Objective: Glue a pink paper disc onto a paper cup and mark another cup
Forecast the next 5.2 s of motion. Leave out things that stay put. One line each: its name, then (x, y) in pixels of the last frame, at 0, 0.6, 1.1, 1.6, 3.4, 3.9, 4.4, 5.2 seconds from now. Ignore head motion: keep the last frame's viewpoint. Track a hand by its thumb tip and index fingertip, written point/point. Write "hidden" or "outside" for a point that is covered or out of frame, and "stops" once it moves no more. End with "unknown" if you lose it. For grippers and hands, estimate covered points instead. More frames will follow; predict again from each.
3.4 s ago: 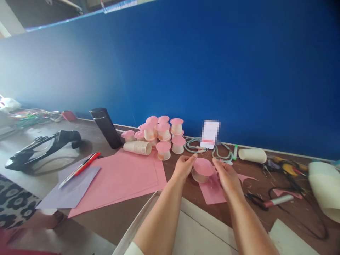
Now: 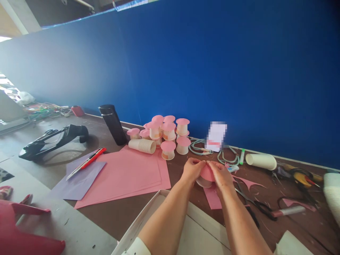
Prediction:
left hand: (205, 162)/(201, 163) (204, 159)/(201, 164) (207, 170)/(201, 166) (207, 172)/(201, 166) (211, 176)/(202, 168) (213, 177)/(203, 169) (207, 163)/(204, 167) (205, 159)/(202, 164)
right hand: (207, 160)/(205, 163) (213, 161)/(208, 164) (216, 174)/(213, 169) (213, 175)/(210, 169) (217, 173)/(216, 169) (217, 169)/(216, 168) (220, 164)/(217, 165) unknown

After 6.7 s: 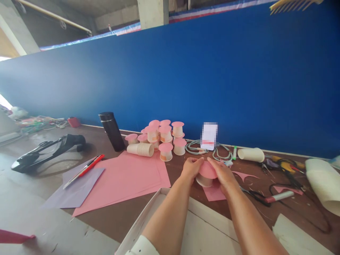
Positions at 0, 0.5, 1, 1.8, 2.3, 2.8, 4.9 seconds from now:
paper cup topped with pink disc: (207, 173) (207, 173) (207, 168) (207, 169) (207, 168) hidden (205, 164)
left hand: (204, 157)/(202, 162) (207, 161)/(203, 166) (204, 158)/(202, 161) (208, 162)/(204, 162) (206, 162)/(202, 162) (193, 168)/(194, 162) (199, 165)/(195, 162)
right hand: (208, 158)/(205, 160) (209, 162)/(208, 167) (212, 160)/(209, 163) (210, 163)/(209, 163) unknown

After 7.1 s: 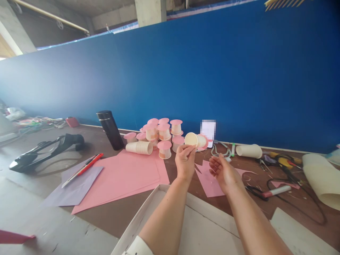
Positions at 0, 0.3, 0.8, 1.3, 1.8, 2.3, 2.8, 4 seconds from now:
paper cup topped with pink disc: (196, 142) (199, 147) (197, 153) (202, 148) (201, 147) (182, 136) (181, 132) (177, 134)
left hand: (195, 150)/(196, 147) (190, 148)/(191, 147) (188, 149)/(188, 151) (197, 156)/(198, 156) (196, 155)/(197, 155) (179, 144)/(178, 146) (180, 140)/(180, 140) (179, 141)/(179, 143)
right hand: (218, 153)/(213, 157) (207, 157)/(205, 159) (206, 165)/(211, 162) (205, 159)/(208, 155) (205, 161)/(208, 156) (201, 169)/(198, 165) stops

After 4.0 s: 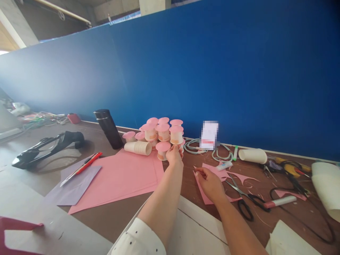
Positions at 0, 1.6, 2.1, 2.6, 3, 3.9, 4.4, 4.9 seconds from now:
left hand: (179, 143)/(178, 145) (180, 143)/(173, 137) (179, 143)/(173, 136) (181, 143)/(174, 134) (178, 145)/(171, 137) (189, 155)/(181, 147) (188, 156)/(183, 149) (189, 161)/(191, 160)
right hand: (198, 172)/(195, 170) (198, 173)/(195, 170) (198, 173)/(195, 170) (198, 172)/(195, 170) (198, 172)/(195, 170) (198, 173)/(195, 171) (198, 172)/(195, 170) (230, 164)/(228, 159)

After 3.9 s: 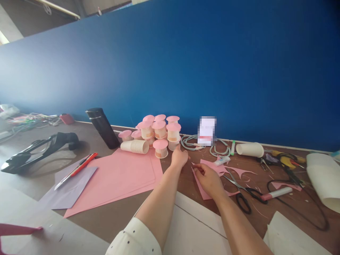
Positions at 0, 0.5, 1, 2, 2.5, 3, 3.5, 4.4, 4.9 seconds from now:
pink paper sheet with circular cutouts: (203, 184) (203, 184) (203, 184) (212, 182) (203, 166) (202, 163) (205, 166) (230, 174) (198, 169)
left hand: (187, 152)/(179, 144) (185, 153)/(181, 146) (187, 158)/(189, 157) (195, 162)/(195, 163) (185, 150)/(184, 154) (186, 149)/(185, 151) (186, 149)/(186, 149) (184, 150)/(187, 153) (198, 166)/(196, 165)
right hand: (196, 169)/(193, 167) (196, 169)/(193, 167) (228, 159)/(226, 154) (233, 185)/(232, 179) (234, 183)/(233, 177) (213, 170)/(217, 160) (216, 169)/(213, 167) (239, 161)/(235, 156) (211, 163)/(211, 159)

